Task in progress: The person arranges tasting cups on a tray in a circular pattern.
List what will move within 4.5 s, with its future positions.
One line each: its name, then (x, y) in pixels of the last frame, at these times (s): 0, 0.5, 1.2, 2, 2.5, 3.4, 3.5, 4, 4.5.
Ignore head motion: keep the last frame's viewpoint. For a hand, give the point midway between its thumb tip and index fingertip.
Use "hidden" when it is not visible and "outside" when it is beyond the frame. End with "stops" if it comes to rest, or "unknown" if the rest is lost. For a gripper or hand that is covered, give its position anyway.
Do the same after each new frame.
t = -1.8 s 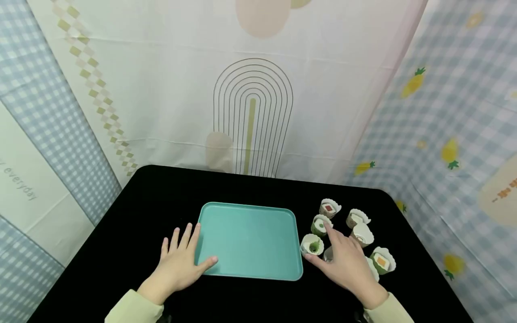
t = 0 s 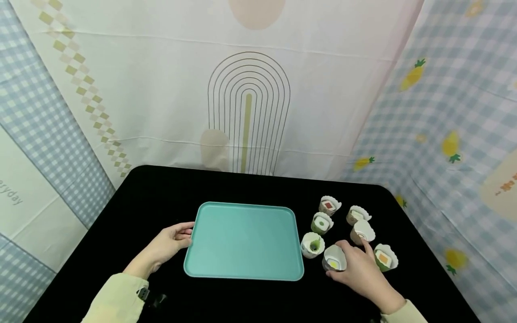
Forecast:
gray paper cup with yellow-centered sushi: (334, 259) (334, 247) (313, 231) (263, 221) (261, 224) (250, 209) stops
right hand: (333, 258) (333, 245) (311, 225) (263, 218) (262, 222) (257, 208) (257, 207) (261, 208) (289, 211)

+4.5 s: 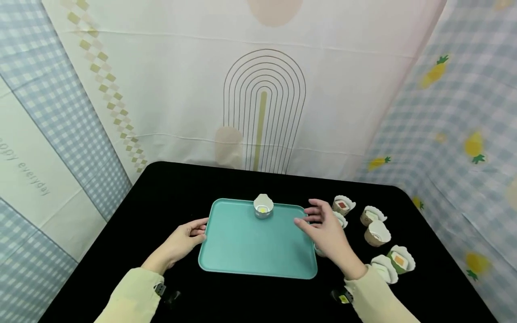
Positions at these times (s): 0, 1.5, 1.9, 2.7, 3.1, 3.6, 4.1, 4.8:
white paper cup with green wasabi: hidden (326, 242) (326, 242) (327, 241) (330, 238) (319, 231) (304, 228) (292, 229)
right hand: (303, 210) (327, 241) (323, 244) (325, 243) (328, 241) (317, 233) (302, 228) (291, 229)

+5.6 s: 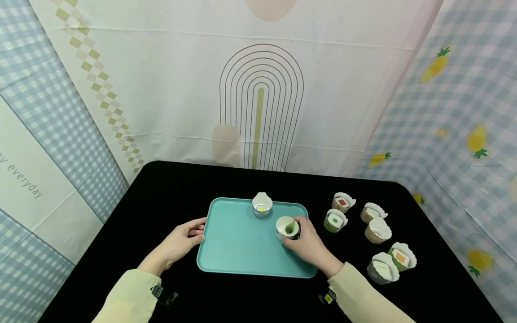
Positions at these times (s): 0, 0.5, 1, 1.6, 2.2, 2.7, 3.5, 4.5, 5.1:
white paper cup with green wasabi: (287, 229) (282, 220) (280, 215) stops
right hand: (288, 229) (287, 220) (286, 215) (300, 216) (327, 219) (339, 213) (337, 218) (333, 222) (331, 222)

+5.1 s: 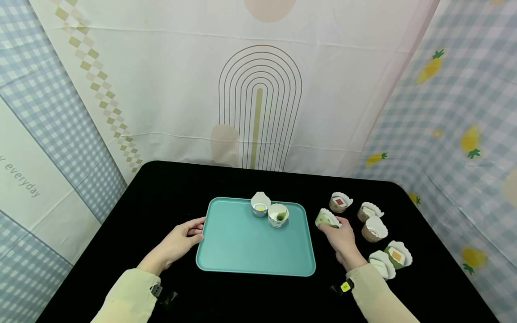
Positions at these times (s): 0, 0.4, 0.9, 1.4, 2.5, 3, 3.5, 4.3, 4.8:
green paper cup with green-centered sushi: (327, 220) (317, 221) (298, 232) (295, 233) (293, 231) (292, 230) stops
right hand: (328, 221) (316, 220) (298, 231) (295, 233) stops

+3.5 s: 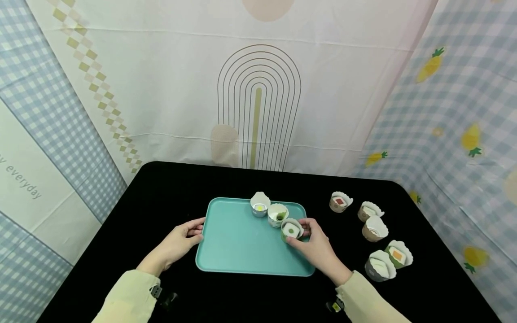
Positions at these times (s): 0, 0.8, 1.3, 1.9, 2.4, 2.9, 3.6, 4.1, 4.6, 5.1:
gray paper cup with pale sushi: (380, 266) (380, 266) (380, 266) (380, 266) (380, 266) (380, 265) (375, 267) (365, 267) (350, 259) (321, 254)
right hand: (294, 229) (292, 230) (293, 230) (333, 239) (377, 249) (383, 258) (373, 263) (363, 264) (346, 257) (317, 253)

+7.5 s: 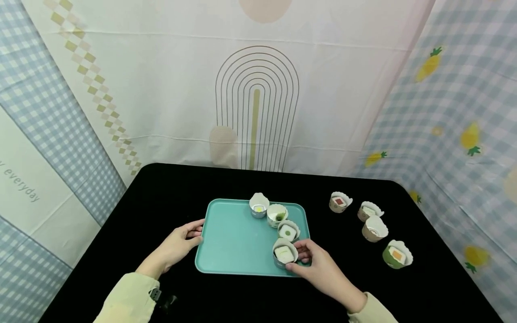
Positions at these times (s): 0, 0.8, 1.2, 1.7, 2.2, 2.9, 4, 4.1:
green paper cup with orange-centered sushi: (397, 255) (397, 255) (397, 255) (397, 255) (397, 255) (396, 253) (367, 248) (363, 246)
right hand: (290, 255) (312, 243) (337, 239) (373, 232) (398, 235) (395, 249) (366, 244) (362, 242)

